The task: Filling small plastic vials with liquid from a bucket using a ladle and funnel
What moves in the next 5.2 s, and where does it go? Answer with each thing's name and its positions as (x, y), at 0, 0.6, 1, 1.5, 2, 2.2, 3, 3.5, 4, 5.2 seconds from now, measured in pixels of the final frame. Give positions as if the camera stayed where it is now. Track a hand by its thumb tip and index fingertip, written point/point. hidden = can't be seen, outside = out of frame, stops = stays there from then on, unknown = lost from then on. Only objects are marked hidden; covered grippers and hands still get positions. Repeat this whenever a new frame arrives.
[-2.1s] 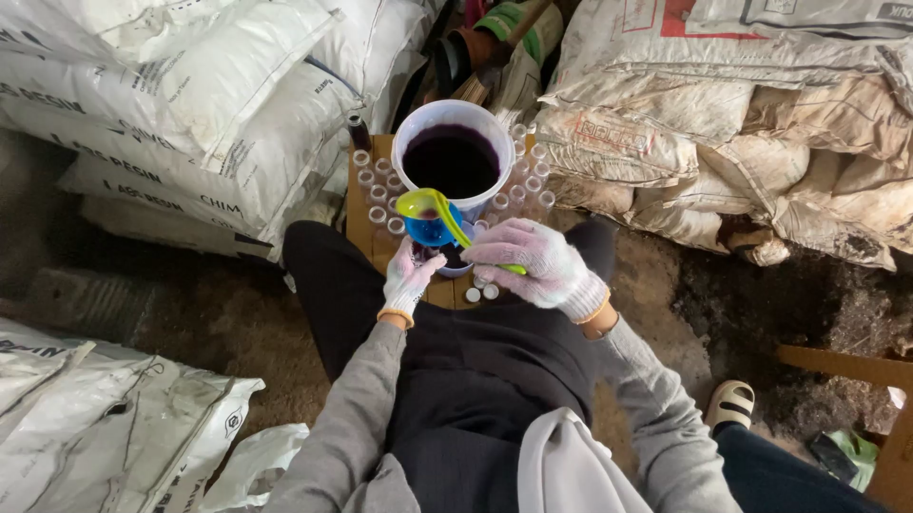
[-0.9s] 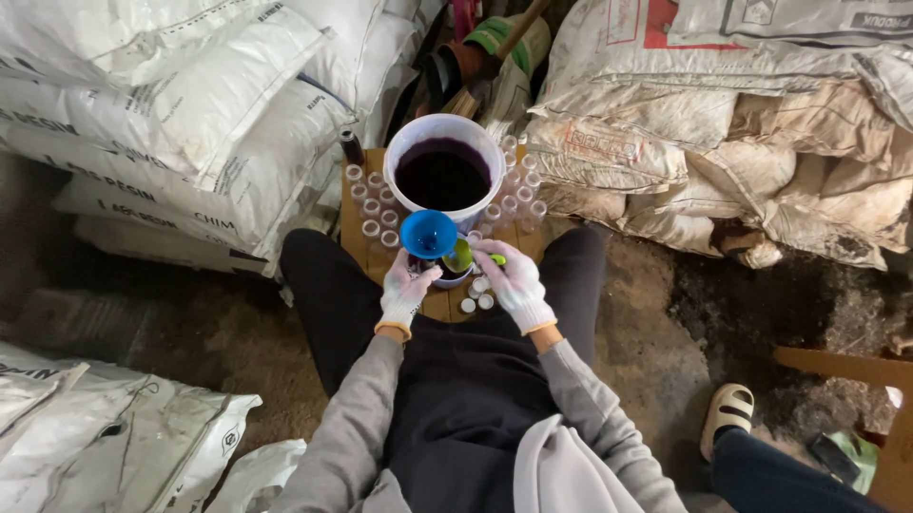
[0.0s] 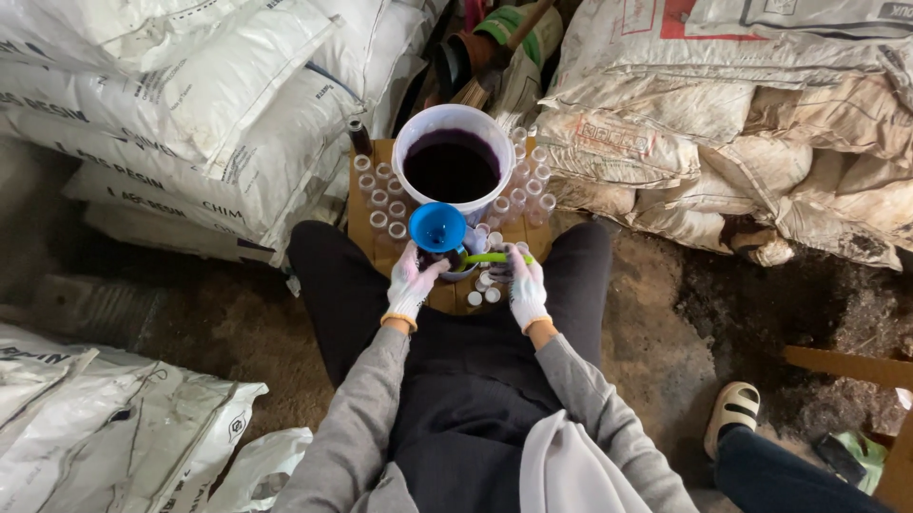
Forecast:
green plastic ladle: (486, 258) (485, 256) (483, 256) (475, 252) (477, 250) (482, 248) (480, 247) (487, 242) (485, 237) (495, 243)
right hand: (504, 241)/(507, 244) (495, 257)/(488, 249) (488, 270)/(481, 258) (471, 265)/(466, 253) (466, 250)/(467, 245) (470, 246)/(471, 244) (470, 245)/(472, 236) (476, 241)/(477, 238) (478, 230)/(478, 231) (515, 224)/(508, 229)

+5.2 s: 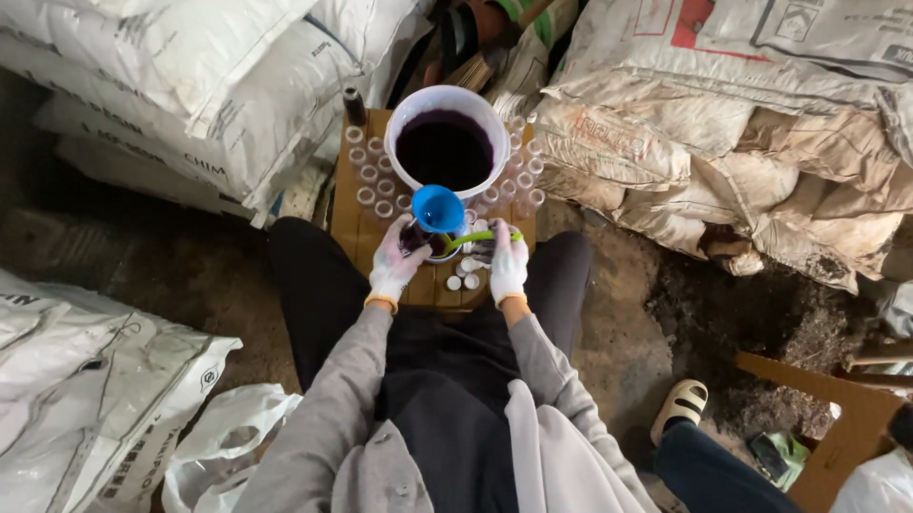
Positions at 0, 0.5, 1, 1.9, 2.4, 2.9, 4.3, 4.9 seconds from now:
green plastic ladle: (478, 237) (470, 250) (462, 262) (485, 250) (511, 235) (469, 240) (507, 237) (507, 237)
blue plastic funnel: (438, 209) (414, 221) (404, 201) (418, 220) (419, 214) (418, 216) (436, 224) (466, 227)
left hand: (429, 247)/(409, 217) (429, 250)/(409, 239) (433, 243)/(412, 222) (428, 249)/(414, 237) (431, 247)/(417, 235) (429, 245)/(415, 235) (432, 263)/(415, 244) (430, 260)/(411, 234)
right hand: (499, 221)/(493, 224) (488, 254)/(480, 245) (459, 262)/(458, 255) (509, 262)/(502, 255) (563, 256)/(550, 250) (514, 276)/(505, 261) (435, 256)/(437, 245) (450, 245)/(459, 238)

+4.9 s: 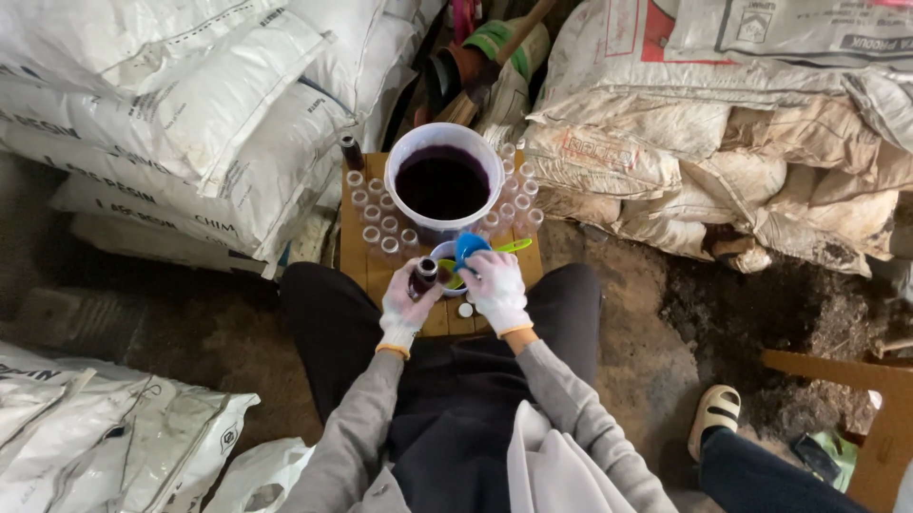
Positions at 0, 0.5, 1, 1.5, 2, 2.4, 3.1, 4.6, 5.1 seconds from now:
blue plastic funnel: (471, 251) (459, 267) (442, 262) stops
small plastic vial: (422, 276) (434, 274) (455, 295) (483, 315) (487, 292) (459, 261) hidden (485, 268) (479, 250)
left hand: (441, 287)/(419, 264) (453, 290)/(433, 259) (468, 274)/(452, 244) (433, 276)/(421, 246) (429, 284)/(421, 256) (429, 282)/(423, 256) (432, 290)/(430, 265) (514, 296)/(508, 273) (508, 286)/(505, 252)
right hand: (458, 270)/(465, 262) (464, 241)/(452, 234) (426, 269)/(444, 288) (466, 331)/(495, 315) (444, 257)/(494, 282) (431, 223)/(463, 259) (457, 332)/(486, 342) (449, 243)/(462, 260) (536, 183)/(533, 163)

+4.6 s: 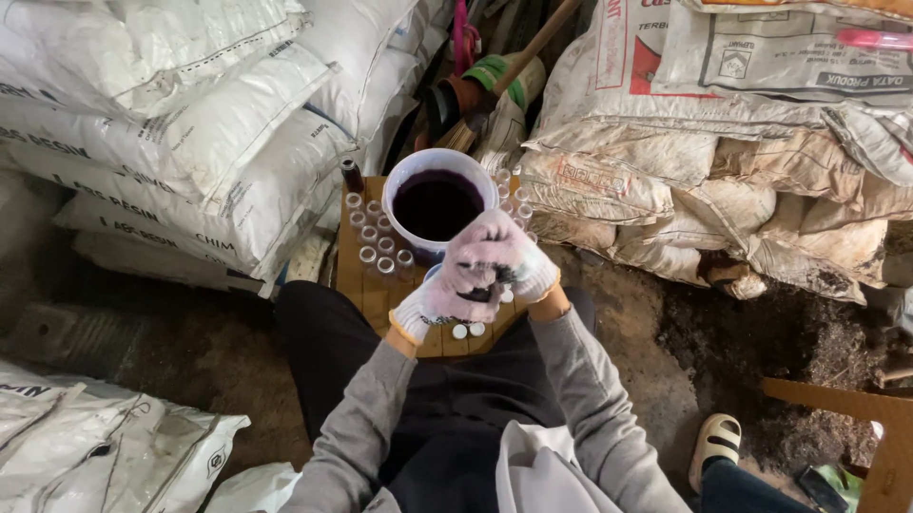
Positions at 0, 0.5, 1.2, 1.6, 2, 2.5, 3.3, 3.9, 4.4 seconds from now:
small plastic vial: (478, 286) (471, 267) (465, 295) (465, 297) (455, 288) (400, 262) (346, 165) (363, 170) (362, 171)
left hand: (506, 315)/(500, 291) (499, 303)/(495, 269) (493, 327)/(475, 314) (488, 342)/(489, 321) (452, 266)/(462, 258) (389, 249)/(393, 235) (350, 174)/(334, 158) (363, 157)/(349, 159) (353, 144)/(344, 148)
right hand: (438, 258)/(452, 275) (525, 202)/(522, 184) (458, 272)/(456, 275) (487, 251)/(456, 242) (438, 298)/(429, 243) (388, 249)/(385, 222) (353, 158)/(362, 145) (365, 168)/(372, 153) (362, 177)/(369, 162)

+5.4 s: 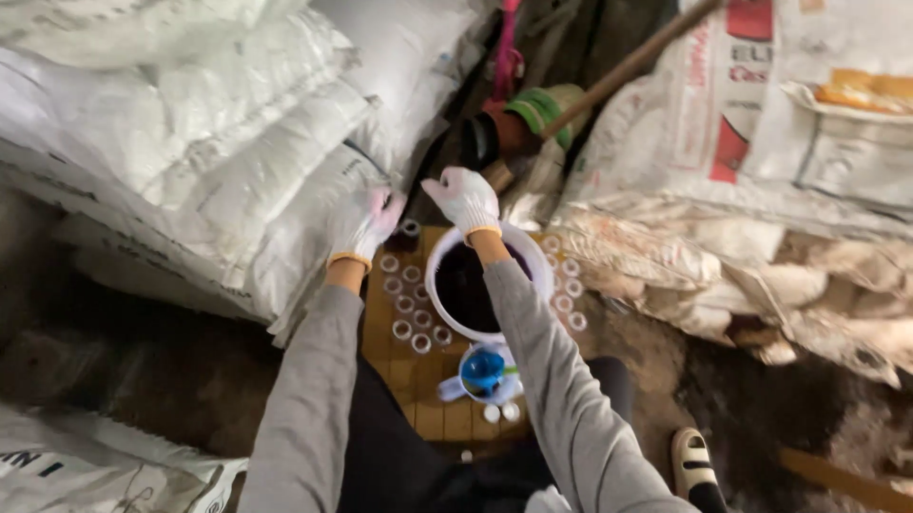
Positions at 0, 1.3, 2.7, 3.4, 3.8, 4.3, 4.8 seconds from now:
blue plastic funnel: (482, 370) (482, 370) (482, 370) (489, 376) (495, 370) (510, 360) (479, 368)
small plastic vial: hidden (576, 343) (550, 350) (468, 385) (460, 395) (469, 390) (465, 399)
left hand: (400, 199)/(383, 216) (576, 348)/(577, 346) (541, 338)/(532, 335) (490, 397)/(466, 368) (482, 407)/(457, 376) (490, 408)/(462, 370) (493, 407)/(469, 391)
right hand: (425, 185)/(444, 196) (605, 344)/(607, 333) (555, 354)/(563, 342) (493, 403)/(488, 380) (506, 403)/(505, 389) (525, 402)/(524, 386) (515, 423)/(523, 398)

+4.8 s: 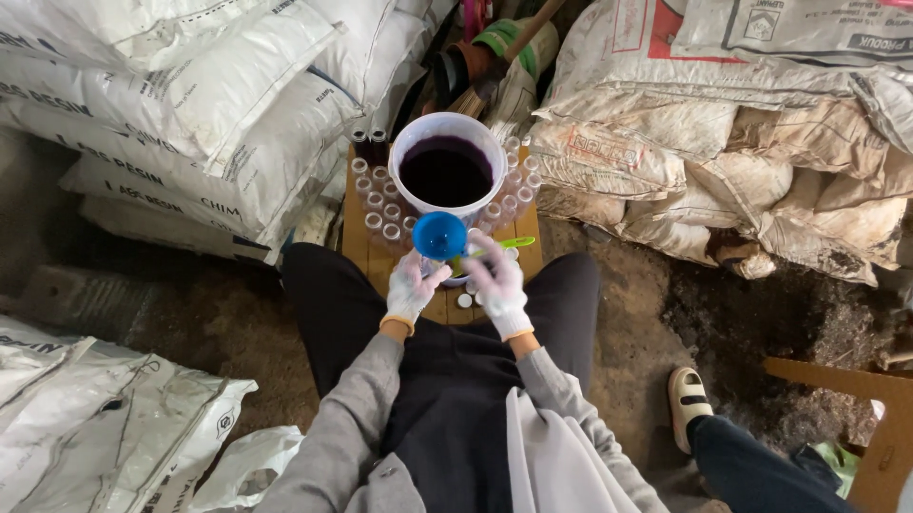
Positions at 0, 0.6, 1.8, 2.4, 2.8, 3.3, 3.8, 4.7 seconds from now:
green plastic ladle: (501, 245) (488, 251) (486, 256) (476, 264) (476, 267) (482, 265) (484, 263) (509, 253)
right hand: (464, 260)/(471, 238) (505, 243)/(515, 238) (517, 250)/(513, 250) (471, 279)/(468, 270) (479, 271)/(477, 262) (509, 262)/(504, 257) (516, 262)/(509, 259) (551, 243)/(541, 246)

